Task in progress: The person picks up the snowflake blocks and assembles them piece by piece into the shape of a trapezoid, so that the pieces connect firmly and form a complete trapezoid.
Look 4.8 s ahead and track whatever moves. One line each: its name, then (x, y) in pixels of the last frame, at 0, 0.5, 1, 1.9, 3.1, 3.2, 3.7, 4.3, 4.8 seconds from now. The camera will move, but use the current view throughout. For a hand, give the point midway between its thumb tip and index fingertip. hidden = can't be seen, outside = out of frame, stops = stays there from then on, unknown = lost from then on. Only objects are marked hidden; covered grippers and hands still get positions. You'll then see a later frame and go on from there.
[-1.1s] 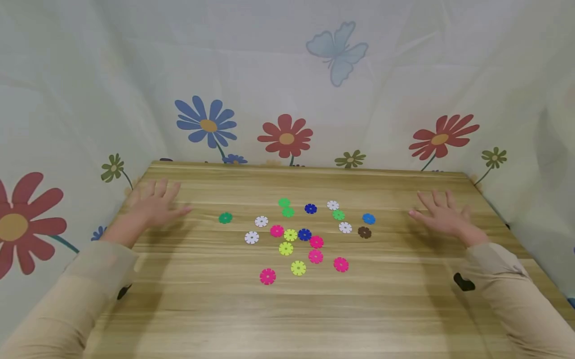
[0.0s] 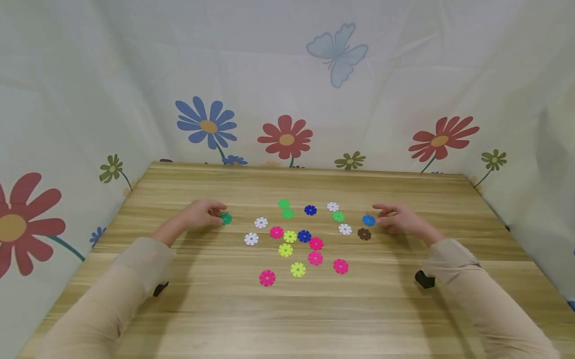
dark green snowflake block: (226, 218) (226, 219) (226, 217) (246, 214) (292, 226) (292, 226) (293, 232) stops
light blue snowflake block: (368, 220) (368, 220) (368, 219) (356, 213) (307, 228) (307, 228) (305, 234) stops
left hand: (222, 213) (223, 216) (223, 217) (244, 214) (286, 228) (286, 228) (289, 232) (290, 234) (295, 237)
right hand: (367, 212) (363, 216) (362, 218) (349, 209) (302, 223) (301, 224) (300, 230) stops

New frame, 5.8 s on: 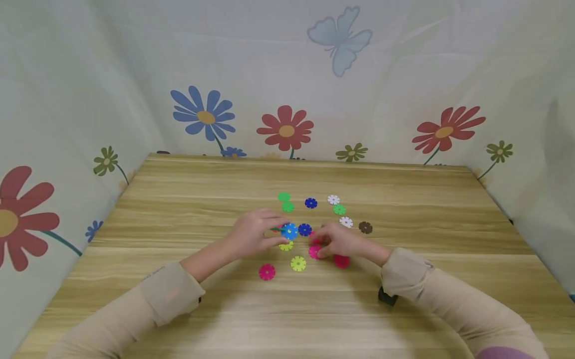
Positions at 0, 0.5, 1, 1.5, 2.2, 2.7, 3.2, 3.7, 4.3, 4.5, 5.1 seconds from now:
pink snowflake block: (315, 251) (318, 251) (319, 249) (316, 233) (310, 233) (307, 230) (297, 227) stops
pink snowflake block: (341, 260) (341, 260) (341, 260) (341, 260) (341, 260) (341, 260) (341, 260) (341, 260) (342, 260) (343, 258) (337, 228)
right hand: (306, 248) (310, 251) (311, 246) (310, 228) (305, 235) (302, 232) (320, 234) (332, 253) (333, 259) (334, 258) (329, 227)

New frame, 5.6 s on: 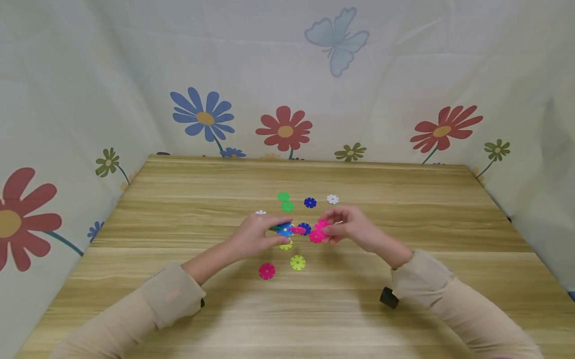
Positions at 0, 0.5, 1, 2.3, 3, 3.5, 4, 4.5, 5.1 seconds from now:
pink snowflake block: (297, 230) (299, 232) (299, 233) (295, 232) (288, 228) (288, 230) (286, 230) (286, 230) (287, 225)
pink snowflake block: (323, 227) (316, 233) (313, 233) (306, 231) (300, 228) (300, 229) (298, 230) (298, 230) (300, 225)
dark blue snowflake block: (310, 202) (310, 202) (310, 202) (310, 202) (310, 202) (309, 202) (314, 205) (321, 207) (316, 219)
right hand: (314, 225) (308, 230) (305, 230) (302, 223) (306, 198) (302, 202) (309, 204) (316, 205) (311, 218)

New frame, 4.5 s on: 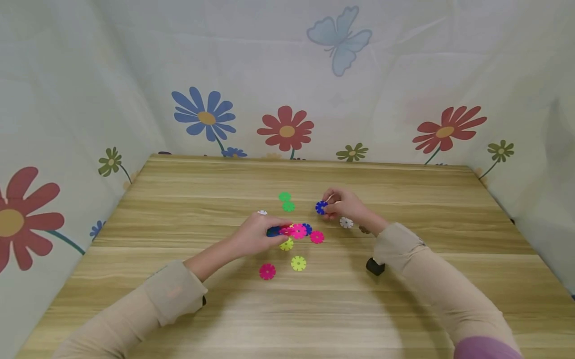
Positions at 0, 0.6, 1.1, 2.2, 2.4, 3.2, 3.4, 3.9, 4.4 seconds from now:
dark green snowflake block: (270, 233) (270, 230) (269, 230) hidden hidden (272, 245) (272, 246) (271, 248) hidden
light blue snowflake block: (275, 231) (275, 228) (276, 228) (279, 236) (280, 237) (279, 240) stops
dark blue snowflake block: (322, 207) (316, 221) (314, 224) (310, 229) (311, 225) stops
right hand: (317, 205) (311, 219) (310, 222) (307, 227) (308, 223) stops

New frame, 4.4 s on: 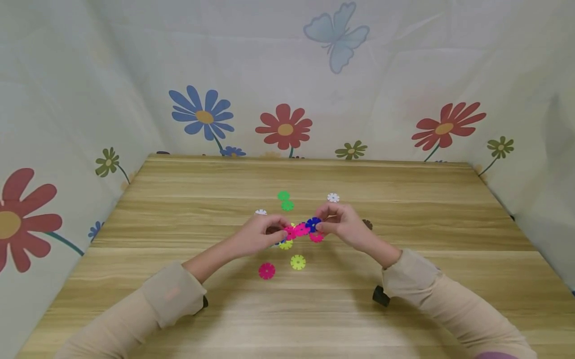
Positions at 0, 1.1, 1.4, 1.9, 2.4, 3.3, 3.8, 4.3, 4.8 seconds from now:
dark green snowflake block: hidden (273, 269) (270, 271) (266, 270) (262, 270) (266, 271) (269, 272) (263, 270) (261, 271)
light blue snowflake block: (279, 243) (279, 260) (276, 261) (271, 260) (268, 260) (272, 260) (274, 262) (271, 261) (269, 262)
pink snowflake block: (290, 232) (284, 248) (280, 247) (277, 247) (273, 246) (277, 248) stops
pink snowflake block: (301, 229) (289, 239) (285, 236) (281, 237) (279, 237) (282, 238) stops
dark blue snowflake block: (313, 224) (297, 227) (290, 225) (288, 225) (287, 226) (289, 227) stops
pink snowflake block: (317, 237) (317, 237) (317, 237) (316, 236) (321, 235) (328, 226) (316, 222) (310, 226) (306, 228)
right hand: (309, 222) (297, 223) (306, 227) (308, 235) (313, 236) (321, 223) (309, 220) (303, 223) (300, 228)

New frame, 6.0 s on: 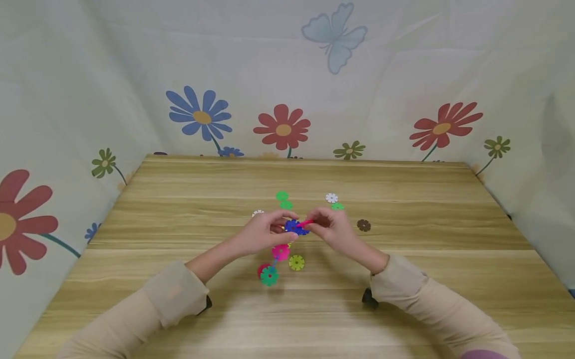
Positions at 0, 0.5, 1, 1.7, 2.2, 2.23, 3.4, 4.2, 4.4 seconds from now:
dark green snowflake block: (269, 276) (265, 270) (261, 268) (259, 267) (259, 262) (259, 262) (264, 261) (294, 282) (294, 281)
light blue snowflake block: (274, 265) (270, 259) (268, 257) (265, 256) (266, 252) (266, 252) (272, 254) (294, 270) (294, 270)
pink snowflake block: (280, 252) (275, 247) (274, 245) (273, 245) (273, 243) (273, 243) (281, 247) (294, 258) (293, 259)
pink snowflake block: (281, 238) (281, 236) hidden hidden hidden hidden hidden (294, 247) (294, 249)
brown snowflake block: (363, 225) (363, 225) (363, 224) (359, 223) (336, 222) (335, 222) (320, 226) (314, 220) (314, 220)
right hand: (299, 224) (326, 214) (354, 220) (352, 220) (331, 218) (330, 218) (314, 223) (309, 214) (308, 215)

